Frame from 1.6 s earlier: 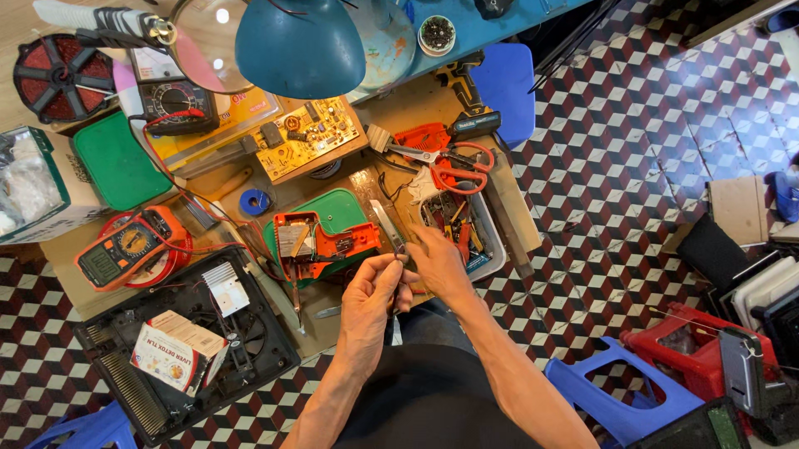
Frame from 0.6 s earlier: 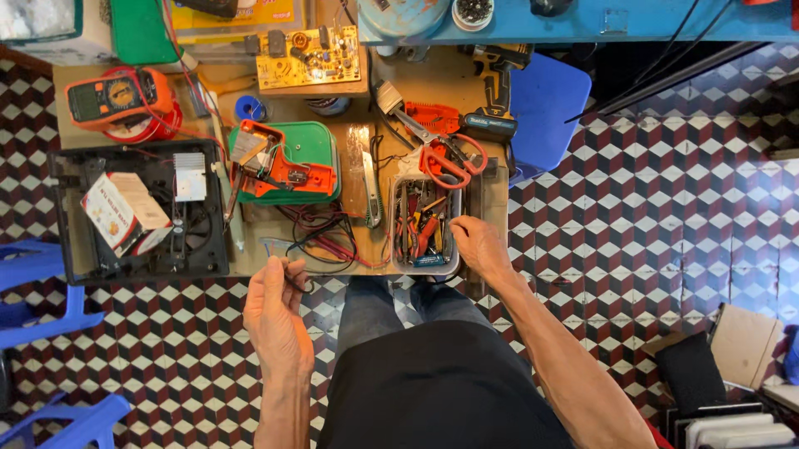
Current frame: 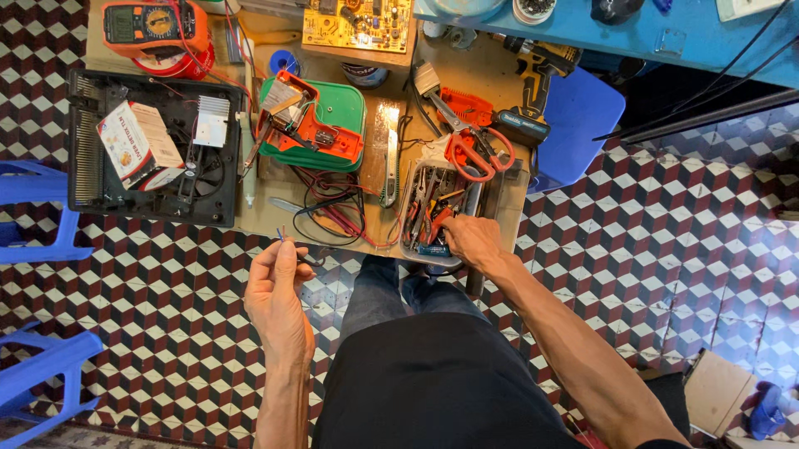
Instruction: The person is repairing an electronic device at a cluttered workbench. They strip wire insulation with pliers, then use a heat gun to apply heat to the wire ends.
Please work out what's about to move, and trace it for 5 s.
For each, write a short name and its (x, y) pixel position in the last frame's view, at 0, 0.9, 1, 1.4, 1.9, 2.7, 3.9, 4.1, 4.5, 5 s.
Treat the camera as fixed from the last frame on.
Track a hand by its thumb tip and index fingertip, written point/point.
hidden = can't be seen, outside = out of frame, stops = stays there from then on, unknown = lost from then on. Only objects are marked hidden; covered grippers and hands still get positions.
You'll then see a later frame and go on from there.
black cable with stripped ends: (303, 258) (315, 237) (326, 233) (331, 234) (325, 241) (269, 246) (259, 265) (275, 264) (279, 260) (294, 238)
red-handled screwdriver: (439, 221) (441, 225) (441, 226) (441, 226) (437, 226) (477, 229) (387, 135) stops
bunch of yellow- and red-handled pliers: (421, 215) (426, 212) (422, 221) (419, 217) (419, 217) (419, 217) (419, 217) (426, 212) (444, 206) (498, 226)
left hand: (284, 250)/(292, 246) (289, 235)/(297, 230) (300, 233)/(307, 227) (311, 234)/(314, 229) (305, 242)/(311, 236) (239, 246)/(254, 243) (223, 263)/(238, 257) (240, 261)/(254, 255) (250, 252)/(264, 250) (262, 234)/(277, 232)
right hand: (449, 230)/(444, 225) (418, 234)/(431, 231) (407, 257)/(417, 242) (471, 241)/(467, 235) (451, 204)/(452, 215) (481, 199)/(474, 208) (443, 214)/(442, 225) (411, 215)/(434, 220) (439, 215)/(446, 220) (502, 218)/(504, 230)

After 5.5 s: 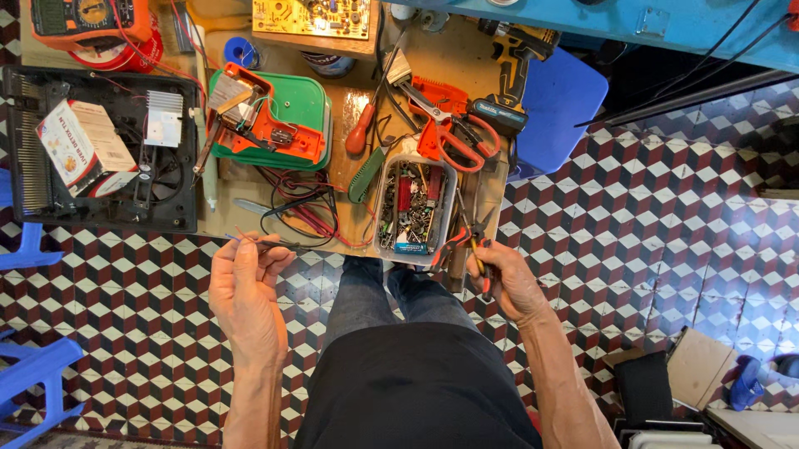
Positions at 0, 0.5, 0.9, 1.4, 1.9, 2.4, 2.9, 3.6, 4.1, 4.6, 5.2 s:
black cable with stripped ends: (281, 244) (273, 250) (266, 252) (283, 239) (286, 214) (302, 223) (309, 233) (321, 249) (352, 255) (313, 283) (299, 246)
bunch of yellow- and red-handled pliers: (476, 252) (438, 243) (432, 225) (418, 217) (408, 223) stops
left hand: (242, 247)/(253, 238) (240, 255)/(249, 247) (238, 257)/(247, 248) (257, 241)/(269, 233) (262, 209)/(277, 205) (281, 215)/(293, 212) (282, 224)/(298, 221) (296, 239)/(299, 228) (314, 237)/(331, 240) (288, 278)/(305, 264) (295, 236)/(313, 253)
right hand: (480, 248)/(477, 262) (431, 253)/(430, 252) (418, 245)/(427, 245) (410, 235)/(422, 238) (427, 197)/(430, 196) (412, 185)/(418, 187) (466, 212)/(469, 206) (493, 211)/(495, 206) (358, 303)/(338, 268) (380, 249)/(376, 236) (460, 157)/(472, 143)

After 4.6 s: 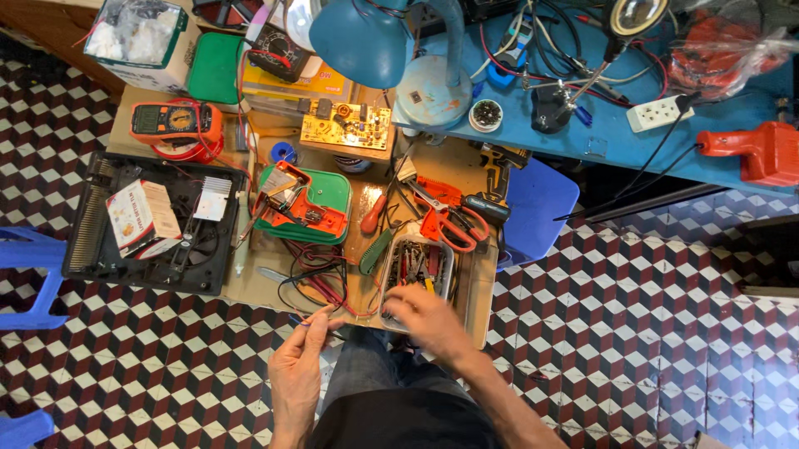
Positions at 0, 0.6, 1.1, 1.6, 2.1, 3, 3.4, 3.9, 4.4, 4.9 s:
black cable with stripped ends: (337, 332) (322, 302) (327, 335) (339, 340) (341, 338) (337, 328) (334, 349) (318, 337) (317, 334) (323, 336)
bunch of yellow- and red-handled pliers: (415, 274) (415, 274) (415, 274) (415, 274) (415, 274) (415, 274) (414, 298) (416, 290) (417, 281) (446, 272)
orange-handled scissors: (449, 218) (451, 213) (470, 195) (469, 179) stops
left hand: (318, 324)/(330, 314) (320, 292)/(332, 310) (384, 311)/(374, 302) (385, 319)/(382, 314) (388, 323)/(383, 305) (377, 330)/(379, 320) (375, 339)/(378, 334) (352, 338)/(360, 337) (352, 332)/(359, 335) (366, 325)/(368, 330)
right hand: (396, 306)/(392, 296) (463, 237)/(472, 227) (484, 211)/(494, 203) (460, 228)/(460, 236) (443, 227)/(440, 231) (422, 282)/(447, 273) (405, 287)/(437, 269) (418, 277)/(435, 269) (419, 275)/(431, 265) (457, 259)/(438, 256)

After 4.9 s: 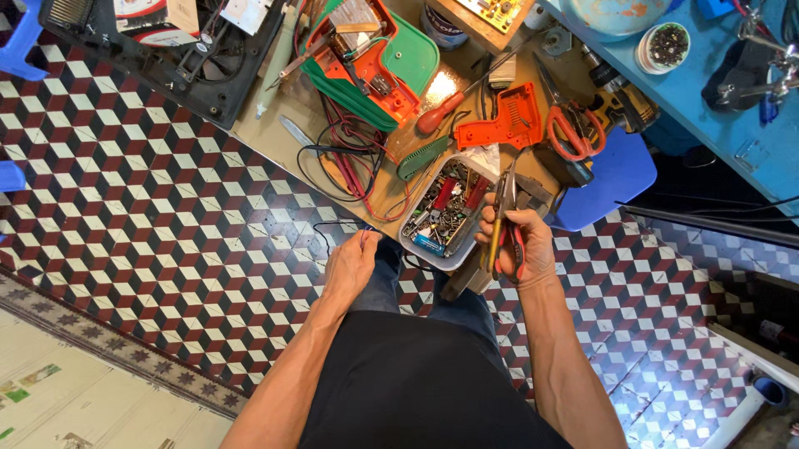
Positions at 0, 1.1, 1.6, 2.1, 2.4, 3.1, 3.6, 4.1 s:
black cable with stripped ends: (325, 224) hidden (378, 253) hidden hidden hidden hidden hidden
bunch of yellow- and red-handled pliers: (504, 227) (527, 282) (539, 278) (538, 278) (536, 277) (544, 280) (550, 285) (545, 287)
left hand: (374, 234)/(373, 239) (447, 230)/(445, 204) (443, 233)/(436, 200) (457, 246)/(441, 239) (443, 237)/(432, 228) (438, 227)/(423, 212) (439, 214)/(425, 206) (450, 218)/(445, 207)
right hand: (511, 213)/(490, 201) (530, 247)/(519, 251) (528, 239)/(517, 245) (524, 241)/(514, 247) (523, 241)/(513, 247) (529, 240)/(516, 247) (529, 244)/(520, 250) (526, 248)/(516, 256)

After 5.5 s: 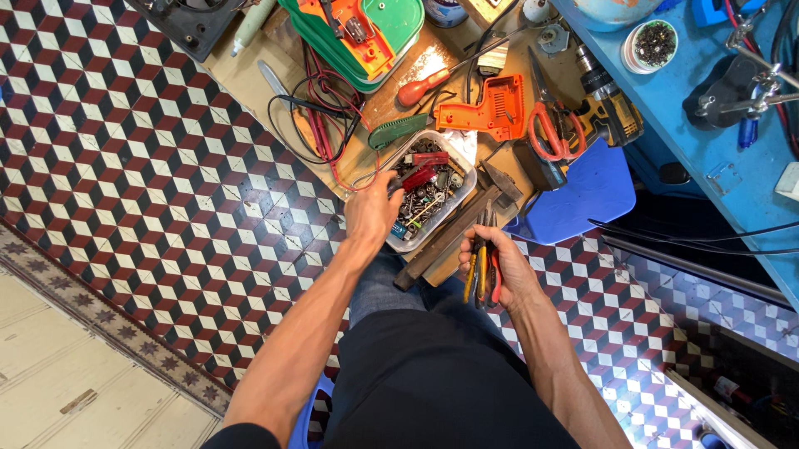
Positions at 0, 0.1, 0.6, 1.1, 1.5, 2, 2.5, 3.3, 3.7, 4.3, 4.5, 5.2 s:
black cable with stripped ends: hidden hidden (330, 213) (348, 222) hidden hidden hidden hidden hidden hidden (337, 183) (269, 123)
bunch of yellow- and red-handled pliers: (483, 263) (485, 262) (485, 260) (485, 259) (485, 257) (485, 259) (484, 263) (477, 257) (471, 258) (408, 186) stops
left hand: (401, 191)/(393, 173) (382, 198)/(384, 191) (387, 231)/(382, 211) (409, 240)/(404, 218) (409, 222)/(388, 192) (428, 237)/(415, 216) (428, 212)/(420, 190) (425, 220)/(419, 201) (431, 204)/(427, 178) (345, 160)/(346, 171) (323, 117)/(335, 126) (253, 73)/(276, 84)
right hand: (480, 227)/(470, 234) (481, 226)/(472, 233) (480, 224)/(471, 232) (481, 223)/(471, 231) (481, 223)/(471, 230) (478, 223)/(469, 230) (482, 226)/(472, 233) (478, 219)/(466, 227) (470, 221)/(459, 230) (363, 244)/(346, 244) (343, 221)/(336, 229) (260, 136)/(245, 152)

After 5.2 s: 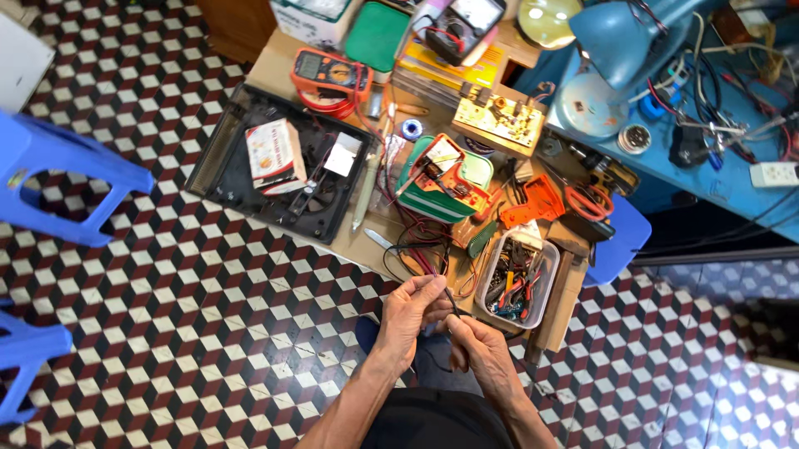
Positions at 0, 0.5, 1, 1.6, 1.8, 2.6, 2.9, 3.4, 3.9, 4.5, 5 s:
black cable with stripped ends: (454, 308) (476, 247) (453, 206) (461, 202) (473, 201) (515, 211) (507, 213) (458, 231) (464, 237) (476, 253) (497, 238)
left hand: (436, 282)/(440, 279) (457, 224)/(460, 228) (437, 131)/(440, 138) (455, 133)/(452, 142) (461, 126)/(455, 135) (497, 149)/(503, 158) (501, 159)/(499, 169) (493, 154)/(504, 161) (458, 236)/(464, 245) (470, 235)/(471, 245) (497, 227)/(500, 227)
right hand: (455, 319)/(441, 334) (486, 267)/(466, 272) (466, 273)/(451, 283) (480, 274)/(483, 278) (485, 279)/(478, 280) (513, 296)/(502, 295) (506, 291)/(514, 289) (429, 312)/(434, 316) (482, 234)/(474, 236) (510, 258)/(501, 261) (504, 271)/(512, 264)

